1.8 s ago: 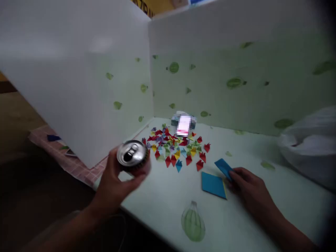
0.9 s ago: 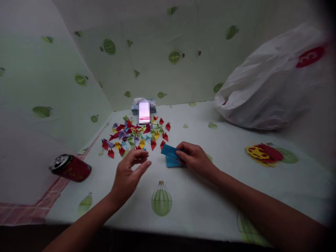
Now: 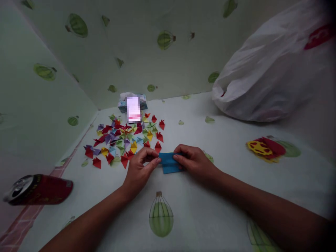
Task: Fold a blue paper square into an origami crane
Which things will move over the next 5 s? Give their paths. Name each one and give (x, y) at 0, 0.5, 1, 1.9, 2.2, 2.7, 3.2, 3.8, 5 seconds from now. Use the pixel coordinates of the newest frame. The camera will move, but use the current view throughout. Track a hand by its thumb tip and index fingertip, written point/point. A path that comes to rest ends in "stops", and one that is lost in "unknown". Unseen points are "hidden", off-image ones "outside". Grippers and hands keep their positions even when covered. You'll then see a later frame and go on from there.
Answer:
folded blue origami paper: (167, 158) (166, 161) (166, 162) (168, 166) (168, 166) (168, 166) (168, 166) (165, 167) (166, 169)
left hand: (160, 158)/(158, 158) (159, 160)/(157, 162) (159, 160)/(156, 163) (164, 163)/(161, 166) (163, 163)/(159, 168) (165, 166)/(163, 174) (167, 167)/(166, 172) (168, 166)/(164, 171) (167, 163)/(161, 170)
right hand: (174, 157)/(177, 161) (173, 160)/(176, 164) (172, 161)/(174, 166) (172, 162)/(174, 166) (173, 161)/(175, 166) (168, 168)/(173, 170) (171, 165)/(175, 170) (170, 166)/(175, 171) (170, 160)/(173, 164)

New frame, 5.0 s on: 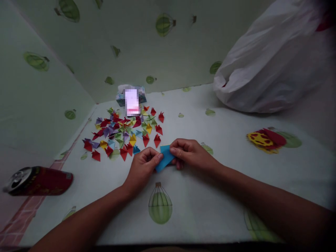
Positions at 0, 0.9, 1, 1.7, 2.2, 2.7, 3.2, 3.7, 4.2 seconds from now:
left hand: (165, 154)/(160, 162) (162, 157)/(159, 155) (162, 157)/(159, 156) (164, 153)/(162, 155) (166, 157)/(163, 156) (165, 158)/(162, 156) (161, 157)/(161, 156) (165, 155)/(162, 155) (167, 155)/(166, 158)
right hand: (169, 151)/(172, 156) (170, 156)/(169, 155) (170, 156)/(169, 155) (170, 158)/(166, 157) (169, 159)/(168, 153) (169, 158)/(169, 156) (170, 160)/(167, 158) (170, 157)/(166, 155) (167, 155)/(178, 166)

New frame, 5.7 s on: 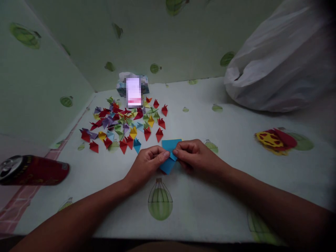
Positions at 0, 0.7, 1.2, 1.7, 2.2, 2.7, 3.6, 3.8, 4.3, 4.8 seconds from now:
folded blue origami paper: (169, 162) (168, 163) (167, 163) (168, 164) (170, 163) (171, 153) (171, 161) stops
right hand: (172, 153)/(184, 162) (170, 153)/(182, 163) (168, 155)/(180, 163) (168, 156)/(179, 163) (172, 153)/(180, 161) (174, 144)/(177, 158) (178, 157)/(171, 159) (179, 157)/(171, 160) (175, 157)/(172, 155) (174, 155)/(175, 153)

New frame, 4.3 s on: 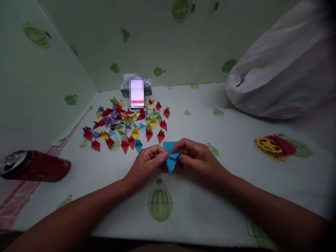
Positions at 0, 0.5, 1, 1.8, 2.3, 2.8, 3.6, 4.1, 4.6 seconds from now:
left hand: (170, 152)/(167, 162) (170, 151)/(167, 161) (174, 153)/(171, 160) (173, 155)/(169, 163) (175, 157)/(172, 164) (173, 156)/(171, 164) (176, 157)/(174, 160) (178, 165)/(174, 154) (173, 157)/(169, 154)
right hand: (177, 158)/(174, 155) (176, 156)/(177, 154) (176, 154)/(176, 154) (171, 155)/(179, 163) (172, 153)/(182, 166) (174, 149)/(182, 164) (172, 153)/(184, 164) (174, 150)/(183, 162) (173, 150)/(179, 160)

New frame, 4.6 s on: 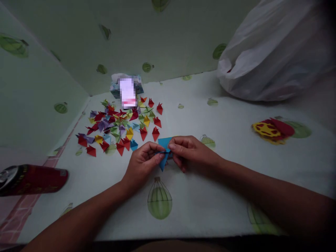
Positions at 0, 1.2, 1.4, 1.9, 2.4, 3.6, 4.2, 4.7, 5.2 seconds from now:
left hand: (167, 154)/(163, 152) (163, 156)/(161, 155) (163, 156)/(162, 154) (167, 153)/(166, 154) (166, 153)/(164, 151) (163, 147)/(162, 159) (166, 152)/(162, 161) (165, 151)/(161, 158) (166, 152)/(162, 159)
right hand: (165, 148)/(173, 156) (172, 155)/(171, 154) (174, 153)/(171, 156) (175, 153)/(172, 156) (170, 152)/(169, 154) (164, 155)/(176, 161) (161, 157)/(173, 162) (162, 152)/(171, 158) (161, 154)/(168, 160)

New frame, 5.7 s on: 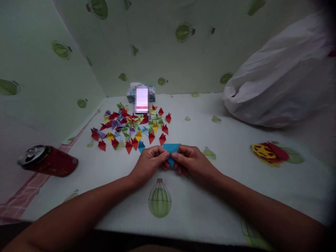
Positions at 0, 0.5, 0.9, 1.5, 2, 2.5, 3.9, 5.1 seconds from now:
left hand: (172, 152)/(168, 159) (172, 150)/(167, 157) (172, 150)/(167, 156) (172, 151)/(167, 157) (172, 151)/(168, 158) (172, 151)/(167, 156) (170, 151)/(166, 157) (174, 161)/(171, 155)
right hand: (171, 151)/(176, 162) (173, 150)/(175, 158) (173, 154)/(175, 158) (174, 155)/(175, 158) (175, 156)/(175, 158) (174, 154)/(175, 156) (173, 158)/(172, 158) (179, 159)/(178, 160)

